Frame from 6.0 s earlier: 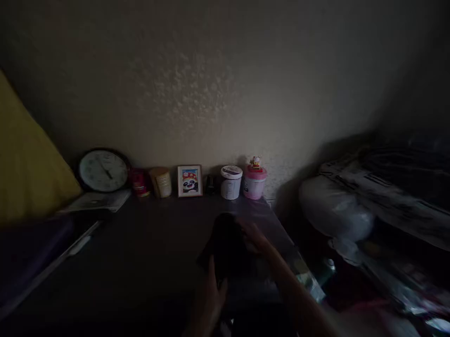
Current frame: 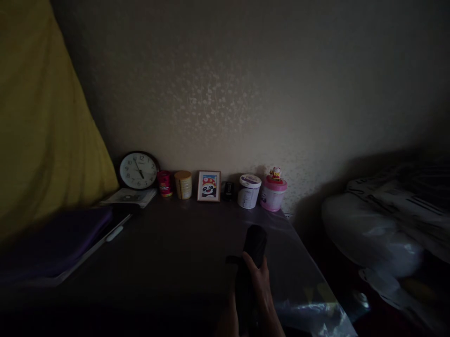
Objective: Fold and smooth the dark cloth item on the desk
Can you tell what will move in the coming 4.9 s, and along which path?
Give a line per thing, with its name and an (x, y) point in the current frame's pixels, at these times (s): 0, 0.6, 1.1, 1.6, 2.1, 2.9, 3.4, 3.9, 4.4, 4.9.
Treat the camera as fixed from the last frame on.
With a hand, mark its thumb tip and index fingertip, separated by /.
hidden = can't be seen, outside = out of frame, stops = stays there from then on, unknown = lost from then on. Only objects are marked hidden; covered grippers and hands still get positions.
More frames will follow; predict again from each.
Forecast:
black folding umbrella: (250, 268) (248, 268) (248, 266) (241, 266) (241, 263) (238, 262) (238, 265) (238, 267) (237, 263) (238, 267)
right hand: (247, 251)/(253, 248) (245, 253)/(250, 249) (244, 253)/(252, 250) (243, 255)/(252, 244) (249, 260)/(247, 260) (238, 258)/(234, 256) (247, 251)/(243, 250) (242, 254)/(235, 246) (239, 258)/(229, 252) (274, 265)/(269, 261)

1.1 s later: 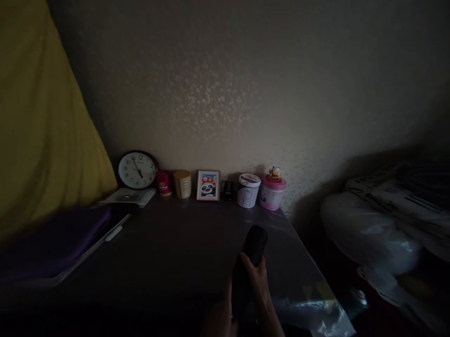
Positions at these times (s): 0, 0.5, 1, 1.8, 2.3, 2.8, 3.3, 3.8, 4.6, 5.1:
black folding umbrella: (247, 265) (241, 265) (241, 262) (238, 261) (238, 264) (237, 266) (236, 262) (238, 266) (230, 264) (230, 262)
left hand: (239, 319)/(231, 273) (234, 291)/(232, 258) (234, 292)/(236, 258) (233, 294)/(235, 265) (228, 299)/(227, 265) (222, 305)/(222, 266) (221, 303)/(226, 264) (220, 305)/(225, 268) (212, 280)/(206, 276) (204, 294)/(208, 260)
right hand: (244, 252)/(252, 249) (243, 254)/(251, 243) (249, 259)/(247, 259) (238, 257)/(234, 255) (247, 250)/(243, 249) (241, 253)/(234, 245) (239, 257)/(229, 251) (274, 264)/(268, 260) (275, 267)/(270, 264) (275, 266)/(270, 265)

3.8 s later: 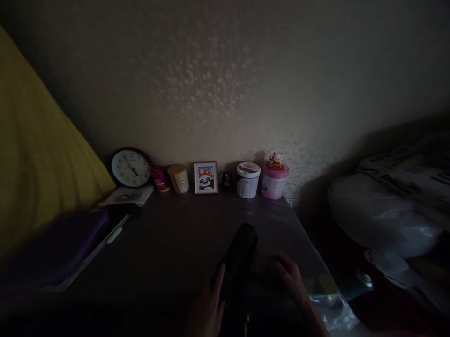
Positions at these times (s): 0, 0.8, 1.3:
left hand: (218, 302)/(223, 265) (209, 280)/(205, 273) (204, 290)/(206, 257)

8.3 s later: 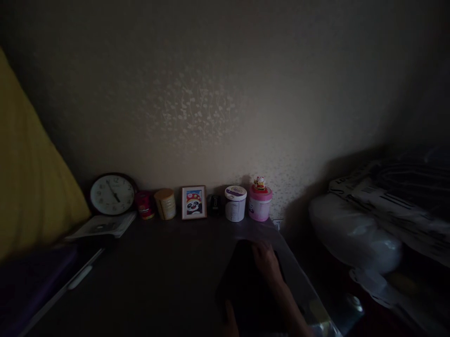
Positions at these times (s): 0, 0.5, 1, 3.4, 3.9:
right hand: (255, 249)/(251, 244) (279, 284)/(279, 277) (243, 276)/(244, 263) (256, 249)/(253, 243) (276, 275)/(272, 273)

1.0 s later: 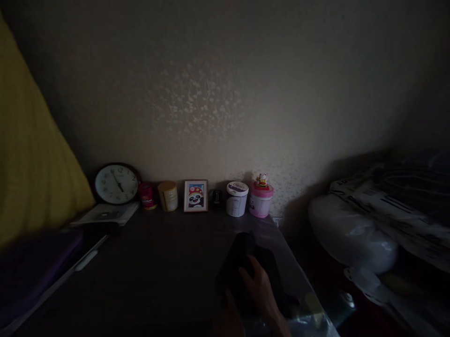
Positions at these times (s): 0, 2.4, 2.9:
left hand: (242, 319)/(232, 304) (239, 318)/(229, 292) (233, 317)/(223, 287)
right hand: (243, 267)/(244, 256) (256, 244)/(253, 237) (274, 269)/(270, 267)

